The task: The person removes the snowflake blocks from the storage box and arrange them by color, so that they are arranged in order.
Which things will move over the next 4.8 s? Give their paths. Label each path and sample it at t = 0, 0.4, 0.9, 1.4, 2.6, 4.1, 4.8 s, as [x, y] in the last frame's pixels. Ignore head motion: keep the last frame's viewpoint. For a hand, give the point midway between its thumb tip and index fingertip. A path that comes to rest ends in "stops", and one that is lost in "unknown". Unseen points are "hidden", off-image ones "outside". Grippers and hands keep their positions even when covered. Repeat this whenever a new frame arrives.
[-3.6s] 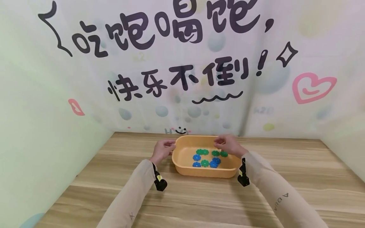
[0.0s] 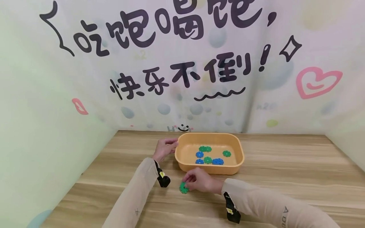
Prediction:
right hand: [183, 184] [181, 183] [179, 181] [179, 181] [195, 157] [207, 160] [203, 157]

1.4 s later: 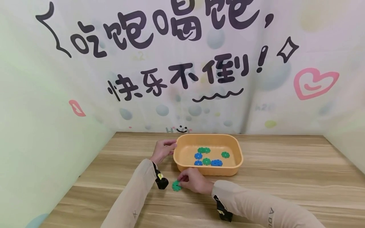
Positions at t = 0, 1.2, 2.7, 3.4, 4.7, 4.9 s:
green snowflake block: [206, 161] [206, 161] [206, 161] [204, 161] [189, 176] [188, 182]
right hand: [177, 182] [194, 158] [205, 161] [202, 158] [188, 172] [187, 179]

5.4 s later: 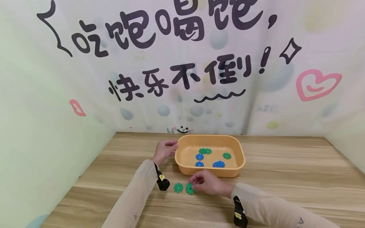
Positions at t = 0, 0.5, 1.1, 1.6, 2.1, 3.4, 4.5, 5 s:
green snowflake block: [227, 156] [227, 156] [227, 156] [227, 156] [227, 156] [220, 157] [214, 158] [212, 155]
right hand: [190, 185] [190, 185] [190, 185] [204, 166] [217, 144] [215, 153] [213, 156] [211, 152]

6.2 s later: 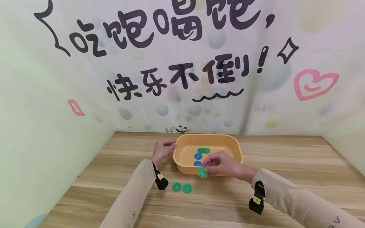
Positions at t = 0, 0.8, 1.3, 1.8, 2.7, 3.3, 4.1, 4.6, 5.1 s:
green snowflake block: [203, 172] [202, 191] [199, 188] stops
right hand: [203, 169] [201, 187] [199, 185] [199, 186] [208, 158] [206, 141] [205, 149] [205, 154] [204, 155]

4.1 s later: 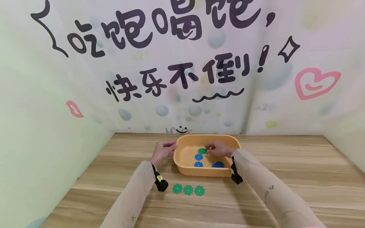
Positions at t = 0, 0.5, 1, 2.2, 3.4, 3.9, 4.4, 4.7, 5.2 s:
green snowflake block: [206, 151] [206, 155] [205, 156] [209, 162] [207, 155] [212, 164] [213, 187] [211, 194] [212, 191]
right hand: [206, 150] [206, 155] [204, 156] [208, 161] [207, 152] [213, 162] [213, 184] [211, 190] [211, 187]

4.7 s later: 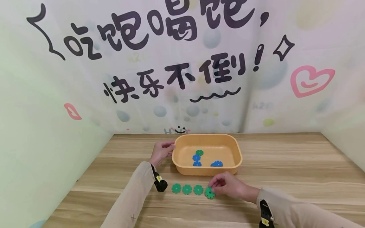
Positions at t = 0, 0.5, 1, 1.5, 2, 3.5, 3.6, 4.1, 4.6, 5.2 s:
right hand: [210, 188] [209, 186] [210, 186] [209, 186] [210, 180] [198, 149] [198, 150] [198, 155] [201, 158] [200, 153]

